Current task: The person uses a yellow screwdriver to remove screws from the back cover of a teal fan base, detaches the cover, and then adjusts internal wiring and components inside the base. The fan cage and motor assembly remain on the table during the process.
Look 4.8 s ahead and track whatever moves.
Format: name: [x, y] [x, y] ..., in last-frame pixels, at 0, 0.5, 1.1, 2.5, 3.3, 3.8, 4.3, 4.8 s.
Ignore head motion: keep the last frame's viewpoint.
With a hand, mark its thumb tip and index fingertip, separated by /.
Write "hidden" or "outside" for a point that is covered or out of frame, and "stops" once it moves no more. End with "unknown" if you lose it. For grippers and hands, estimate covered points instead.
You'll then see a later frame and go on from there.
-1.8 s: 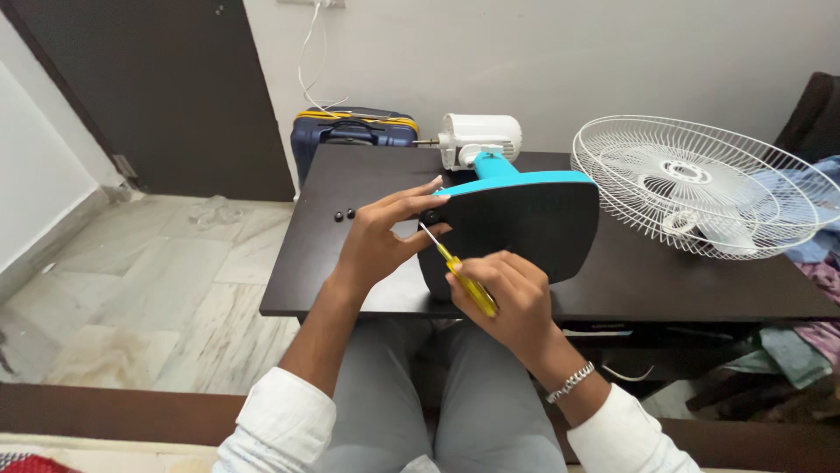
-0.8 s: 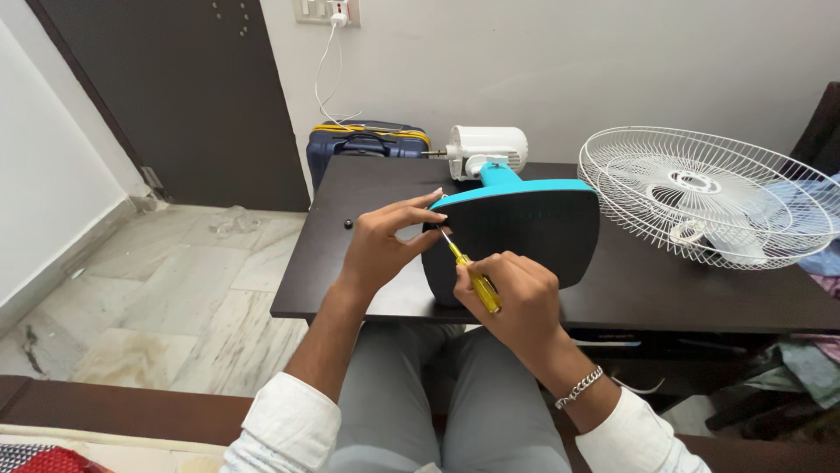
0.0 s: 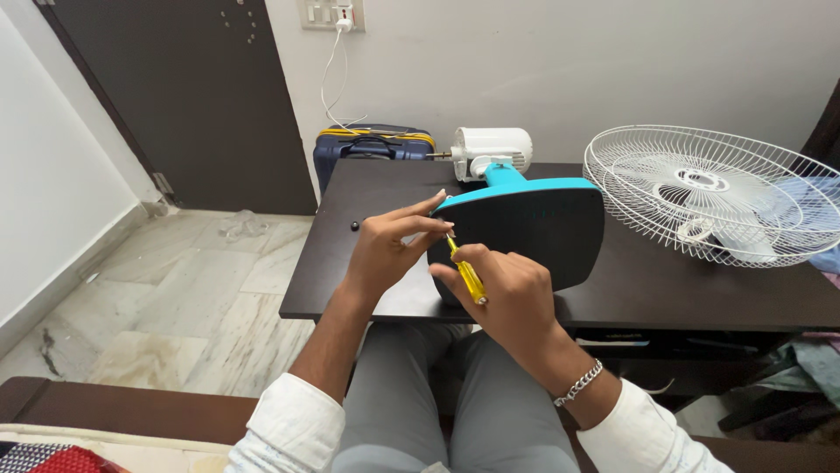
yellow screwdriver: [465, 268] [453, 264] [437, 263] [452, 257] [449, 253] [452, 259] stops
left hand: [441, 236]/[445, 222] [439, 233]/[444, 220] [439, 232]/[447, 223] [443, 243]/[450, 224] [444, 232]/[446, 231] [443, 233]/[452, 229] [443, 238]/[452, 232] [444, 231]/[426, 199]
right hand: [433, 272]/[463, 260] [430, 296]/[453, 280] [421, 312]/[403, 306] [439, 294]/[441, 274] [448, 294]/[437, 283] [435, 298]/[439, 279] [444, 315]/[433, 299] [448, 307]/[444, 290]

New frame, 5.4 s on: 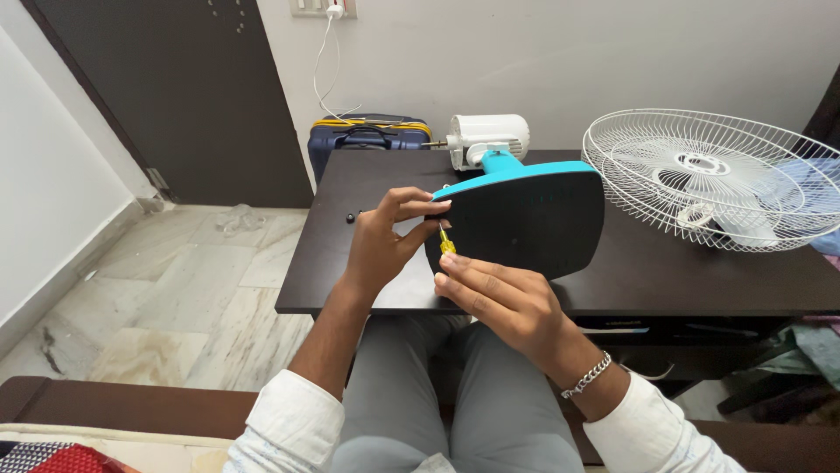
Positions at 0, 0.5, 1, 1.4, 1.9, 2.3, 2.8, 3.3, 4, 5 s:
left hand: [441, 220]/[424, 194] [438, 224]/[444, 220] [442, 227]/[452, 221] [444, 225]/[444, 224] [443, 230]/[453, 218] [445, 227]/[446, 225] [446, 237]/[418, 203] [442, 242]/[445, 232] stops
right hand: [447, 290]/[442, 273] [444, 281]/[437, 268] [437, 276]/[425, 258] [440, 285]/[432, 275] [440, 284]/[435, 273] [439, 283]/[423, 284] [456, 273]/[452, 272] [440, 282]/[432, 275] [432, 286]/[418, 290] [440, 290]/[429, 287]

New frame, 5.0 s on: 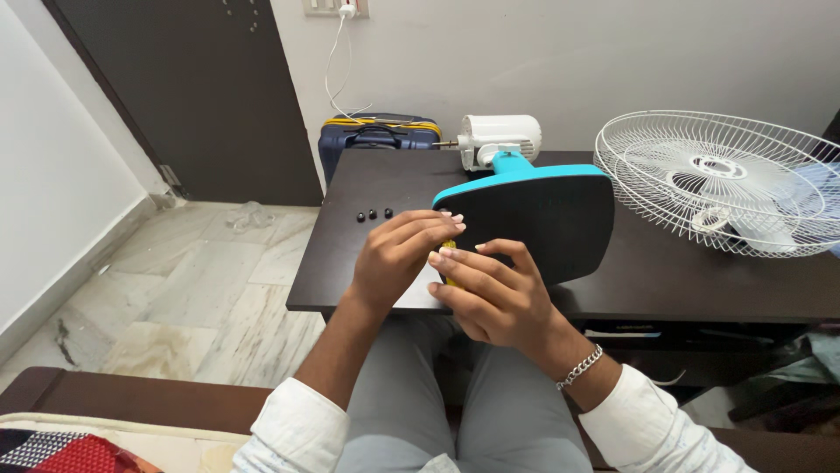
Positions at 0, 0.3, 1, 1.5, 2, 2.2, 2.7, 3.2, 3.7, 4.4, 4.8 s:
yellow screwdriver: [449, 248] [451, 257] [447, 272] [476, 278] [487, 245] [490, 243] [491, 249] [483, 254] [497, 268] [667, 233] [630, 250]
black rubber foot with screw: [443, 214] [443, 214] [441, 216] [439, 217] [439, 218] [435, 221] [438, 223] [379, 214] [372, 229] [370, 223] [368, 220]
left hand: [446, 238]/[457, 225] [452, 237]/[448, 230] [451, 227]/[444, 207] [448, 224]/[436, 212] [450, 219]/[435, 211] [448, 221]/[431, 213] [451, 229]/[441, 217] [380, 222]/[381, 208] [372, 225]/[373, 219] [426, 208]/[417, 171] [472, 237]/[470, 191]
right hand: [449, 290]/[438, 286] [434, 291]/[426, 301] [444, 322]/[444, 321] [478, 276]/[475, 257] [476, 245]/[475, 218] [473, 240]/[477, 222] [466, 244]/[466, 230] [454, 254]/[459, 243] [468, 266]/[478, 257] [617, 236]/[647, 213] [595, 252]/[603, 233]

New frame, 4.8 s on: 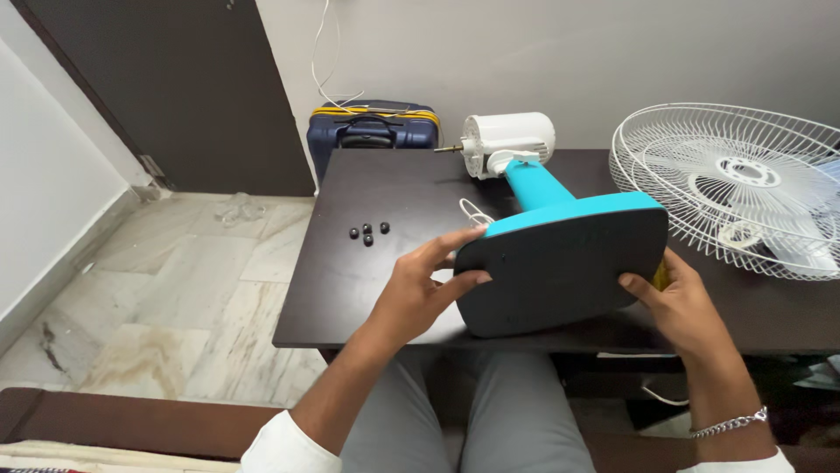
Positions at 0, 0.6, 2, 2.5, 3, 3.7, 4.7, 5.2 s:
yellow screwdriver: [660, 276] [732, 314] [733, 335] [572, 399] [420, 360] [391, 293] [397, 281] [393, 276]
teal fan base with white motor: [551, 206] [593, 215] [585, 232] stops
black base cover: [560, 272] [591, 286] [599, 331] [425, 381] [330, 342] [350, 306] [372, 291] [372, 291]
black rubber foot with screw: [353, 233] [353, 233] [353, 233] [353, 233] [353, 233] [353, 233] [359, 227] [322, 247]
left hand: [487, 280]/[485, 226] [510, 269]/[501, 222] [495, 314]/[481, 287] [310, 381]/[312, 369] [240, 359]/[248, 354] [269, 327]/[298, 304] [359, 228]/[359, 214] [321, 248]/[325, 226]
right hand: [620, 278]/[628, 254] [675, 304]/[696, 278] [677, 336]/[697, 307] [550, 406]/[540, 385] [426, 357]/[398, 351] [396, 292]/[376, 274] [412, 280]/[383, 261] [410, 275]/[382, 260]

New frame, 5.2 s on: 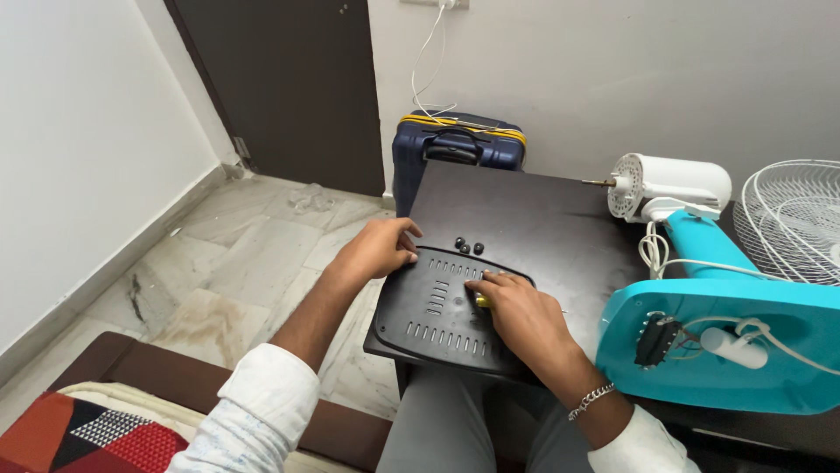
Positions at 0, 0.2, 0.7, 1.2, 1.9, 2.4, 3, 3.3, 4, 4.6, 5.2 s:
yellow screwdriver: [482, 300] [483, 300] [483, 300] [485, 276] [492, 247] [492, 251] [489, 245] [467, 244] [440, 253] [440, 239] [736, 242]
black base cover: [454, 307] [454, 307] [454, 307] [454, 307] [454, 307] [454, 307] [454, 307] [454, 307] [454, 307] [456, 307] [460, 230]
black rubber foot with screw: [465, 248] [465, 248] [465, 248] [465, 248] [465, 248] [463, 250] hidden hidden [408, 262] [444, 176] [444, 176]
black rubber foot with screw: [411, 256] [449, 175] stops
black rubber foot with screw: [459, 242] [459, 242] [459, 237] [439, 241] [395, 270] hidden hidden hidden hidden [452, 172] [452, 172]
black rubber foot with screw: [478, 248] [478, 248] [478, 248] [478, 248] [478, 248] [479, 253] hidden hidden [422, 260] [470, 177] [470, 177]
left hand: [410, 257]/[416, 236] [410, 230]/[413, 214] [454, 237]/[465, 231] [441, 239]/[442, 232] [400, 265]/[400, 252] [460, 252]/[465, 238] [451, 243]/[451, 236] [414, 258]/[413, 250] [409, 276]/[411, 252] [468, 371]/[476, 349] [470, 273]/[474, 262]
right hand: [500, 303]/[472, 281] [499, 302]/[472, 282] [498, 300]/[474, 281] [490, 277]/[472, 265] [500, 254]/[489, 233] [479, 254]/[485, 243] [472, 254]/[480, 244] [449, 258]/[452, 248] [422, 266]/[423, 250] [427, 233]/[411, 206] [690, 265]/[704, 232]

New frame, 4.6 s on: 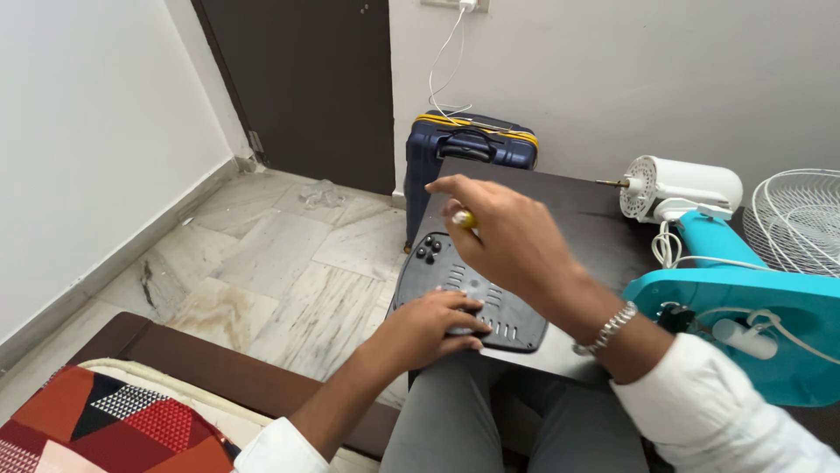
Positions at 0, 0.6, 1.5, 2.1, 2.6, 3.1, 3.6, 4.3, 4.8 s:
yellow screwdriver: [463, 218] [732, 228] [756, 285] [777, 284] outside outside [794, 324] outside [635, 353]
teal fan base with white motor: [728, 286] [728, 286] [703, 289] [712, 293] [721, 289] [704, 289] [672, 279] stops
black base cover: [470, 292] [475, 222] [481, 190] [488, 190] stops
left hand: [481, 347]/[489, 328] [484, 261]/[487, 252] [487, 222]/[491, 214] [601, 266]/[616, 238] outside [693, 386]/[734, 278] [596, 286]/[588, 266] [587, 291]/[581, 262] [587, 295]/[577, 253]
right hand: [451, 212]/[438, 188] [690, 248]/[704, 219] [713, 293]/[745, 270] [728, 300]/[761, 274] outside outside [796, 330]/[783, 308] [815, 364]/[825, 348] [617, 350]/[627, 344]

